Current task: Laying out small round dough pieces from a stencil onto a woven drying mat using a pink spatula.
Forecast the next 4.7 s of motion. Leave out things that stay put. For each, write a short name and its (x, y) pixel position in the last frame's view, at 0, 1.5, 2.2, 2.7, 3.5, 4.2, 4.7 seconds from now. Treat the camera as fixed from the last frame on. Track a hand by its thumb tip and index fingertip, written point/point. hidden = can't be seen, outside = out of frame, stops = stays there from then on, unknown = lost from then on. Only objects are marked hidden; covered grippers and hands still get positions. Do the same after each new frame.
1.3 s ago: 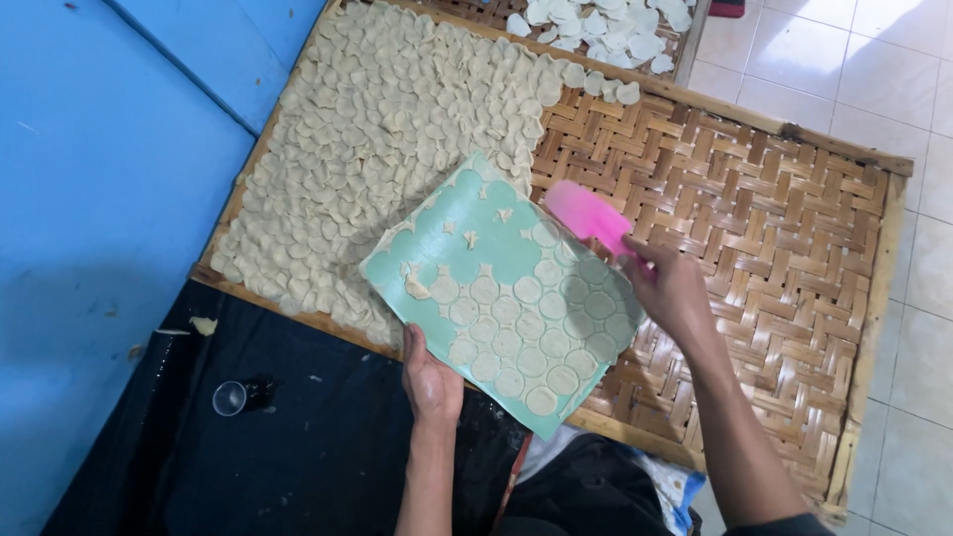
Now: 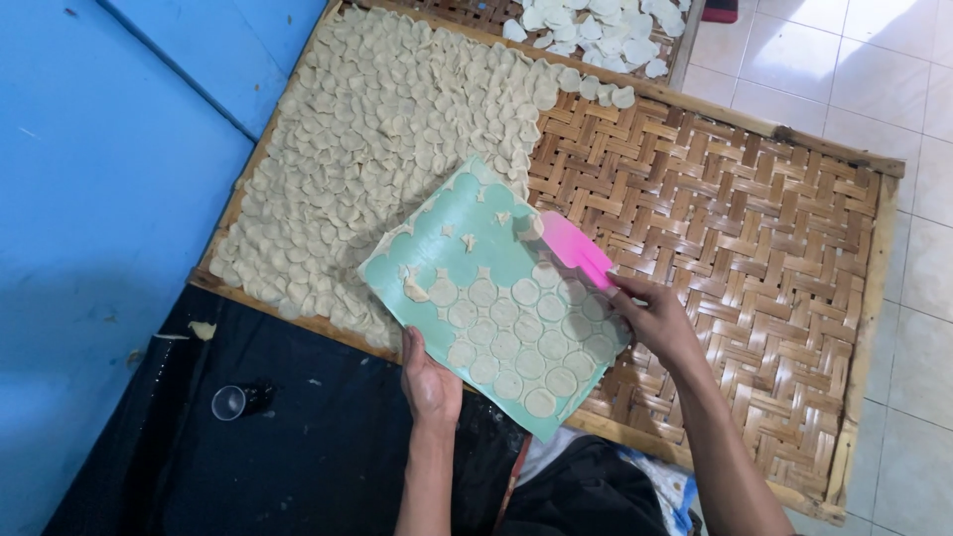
pink spatula: (581, 253) (606, 248) (601, 285) (585, 289) (681, 151) (703, 119) (588, 249)
round dough piece: (546, 274) (546, 274) (546, 274) (535, 269) (651, 117) (660, 100) (660, 100)
right hand: (611, 294)/(608, 278) (636, 291)/(637, 267) (635, 328)/(634, 305) (624, 334)/(619, 314) (692, 201)/(699, 185) (719, 168)/(723, 138) (625, 292)/(623, 266)

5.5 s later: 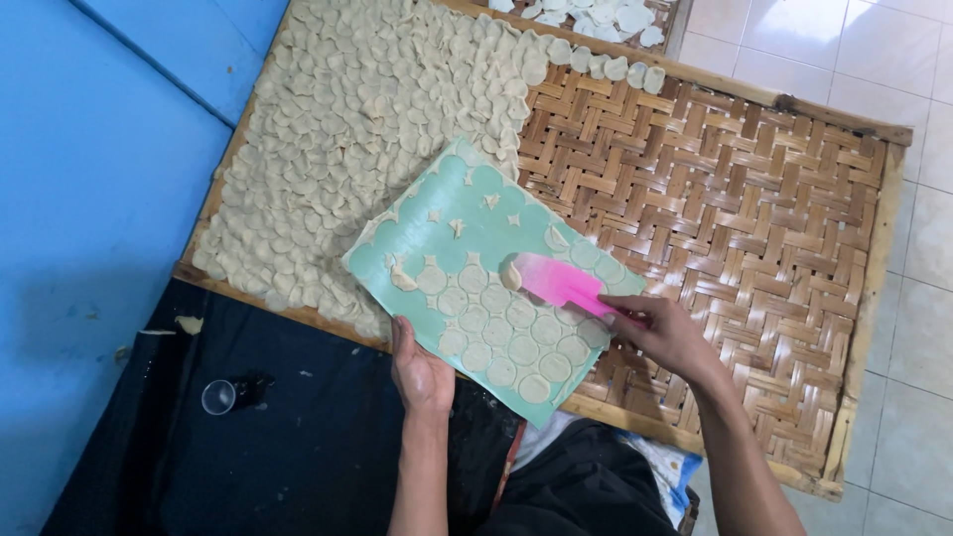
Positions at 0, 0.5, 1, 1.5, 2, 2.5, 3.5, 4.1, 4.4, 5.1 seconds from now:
pink spatula: (566, 286) (689, 133) (700, 113) (656, 138) (531, 272) (514, 264) (522, 283) (521, 263) (573, 143) (597, 84)
round dough piece: (512, 275) (656, 97) (666, 82) stops
round dough piece: (496, 298) (496, 298) (496, 298) (496, 298) (496, 298) (496, 298) hidden (463, 257) (524, 123) (546, 72)
right hand: (610, 321)/(602, 299) (690, 187)/(698, 168) (702, 157)/(713, 140) (672, 191)/(677, 168) (576, 315)/(568, 287) (561, 300)/(552, 276) (567, 318)/(559, 295) (567, 306)/(561, 287) (600, 191)/(604, 172) (614, 126)/(618, 106)

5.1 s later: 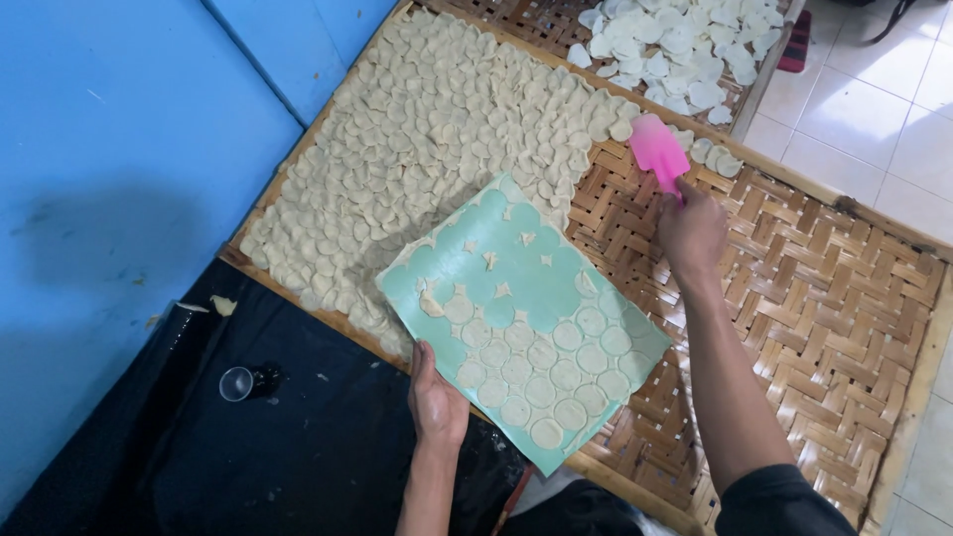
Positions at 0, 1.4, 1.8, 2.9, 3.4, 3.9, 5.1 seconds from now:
pink spatula: (661, 153) (521, 295) (514, 319) (654, 178) (678, 167) (593, 243) (538, 335)
round dough piece: (459, 310) (459, 310) (459, 310) (622, 152) (639, 143) stops
right hand: (671, 196)/(677, 178) (559, 340)/(555, 314) (559, 357)/(554, 334) (664, 228)/(672, 211) (680, 211)/(692, 195) (624, 289)/(623, 269) (586, 373)/(578, 349)

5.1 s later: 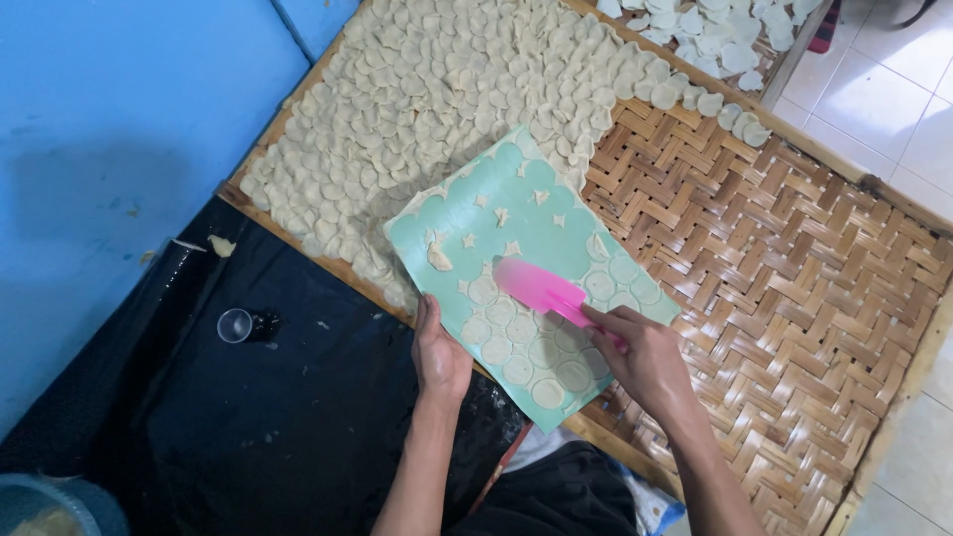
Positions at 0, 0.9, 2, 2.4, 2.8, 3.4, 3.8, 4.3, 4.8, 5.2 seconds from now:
pink spatula: (545, 292) (537, 292) (711, 132) (724, 138) (566, 279) (585, 292) (583, 289) (591, 296) (590, 293) (580, 301)
round dough piece: (484, 289) (491, 279) (689, 98) (679, 102) (679, 102) hidden hidden hidden hidden hidden
right hand: (592, 331)/(585, 307) (583, 336)/(577, 317) (712, 180)/(716, 168) (731, 197)/(742, 176) (614, 317)/(610, 292) (628, 334)/(624, 310) (630, 329)/(626, 307) (634, 337)/(631, 314) (634, 338)/(630, 315) (620, 340)/(621, 318)

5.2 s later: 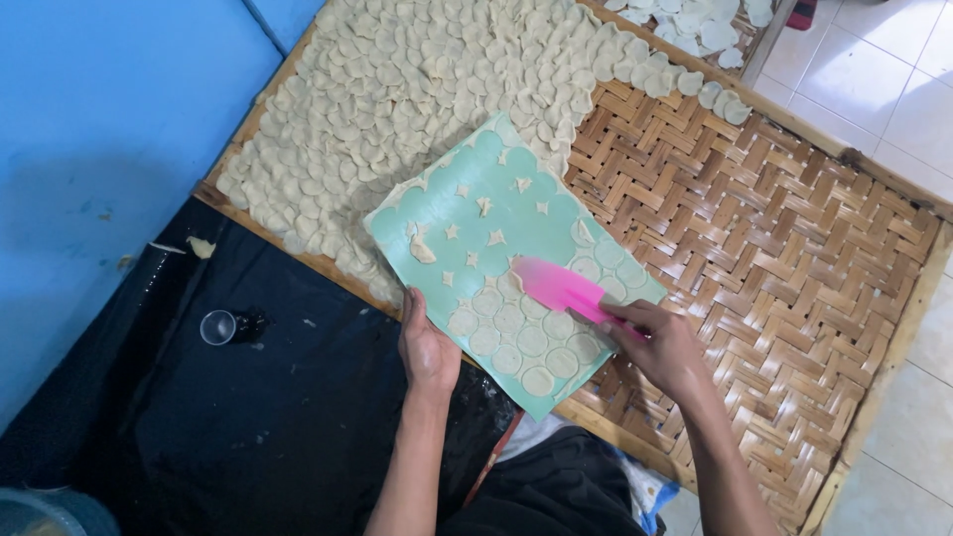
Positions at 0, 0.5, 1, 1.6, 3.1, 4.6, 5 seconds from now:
green stencil sheet: (512, 261) (512, 262) (513, 264) (512, 264) (485, 266) stops
pink spatula: (566, 290) (573, 278) (690, 141) (703, 132) (593, 280) (582, 274) (565, 269)
round dough piece: (515, 278) (524, 265) (658, 105) (671, 93) hidden hidden hidden
left hand: (411, 287)/(422, 264) (412, 288)/(421, 264) (412, 288)/(423, 264) (412, 288)/(419, 264) (493, 348)/(508, 356) stops
right hand: (607, 328)/(607, 305) (620, 328)/(610, 313) (697, 189)/(704, 178) (715, 198)/(728, 166) (620, 337)/(622, 309) (614, 326)/(615, 300) (598, 317)/(598, 294)

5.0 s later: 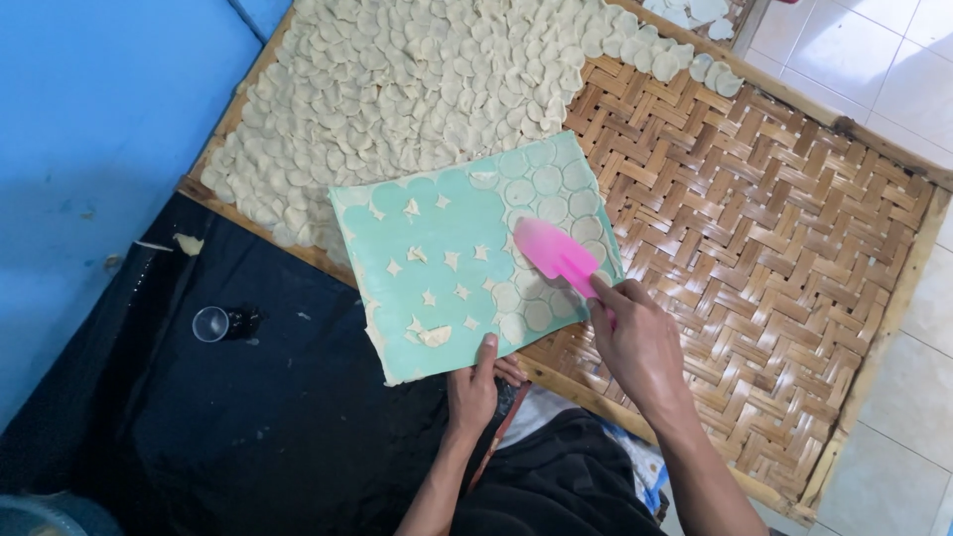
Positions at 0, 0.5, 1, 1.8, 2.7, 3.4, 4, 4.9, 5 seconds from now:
pink spatula: (560, 256) (546, 251) (530, 260) (575, 274) (626, 146) (635, 78) (627, 214) (581, 236) (579, 233)
round dough piece: hidden hidden hidden (524, 254) (588, 116) (589, 66) hidden hidden hidden
right hand: (594, 303)/(594, 280) (584, 306)/(581, 277) (572, 317)/(564, 286) (611, 321)/(612, 298) (644, 196)/(654, 177) (655, 134)/(657, 102) (646, 280)/(654, 250) (608, 284)/(611, 260) (606, 282)/(609, 257)

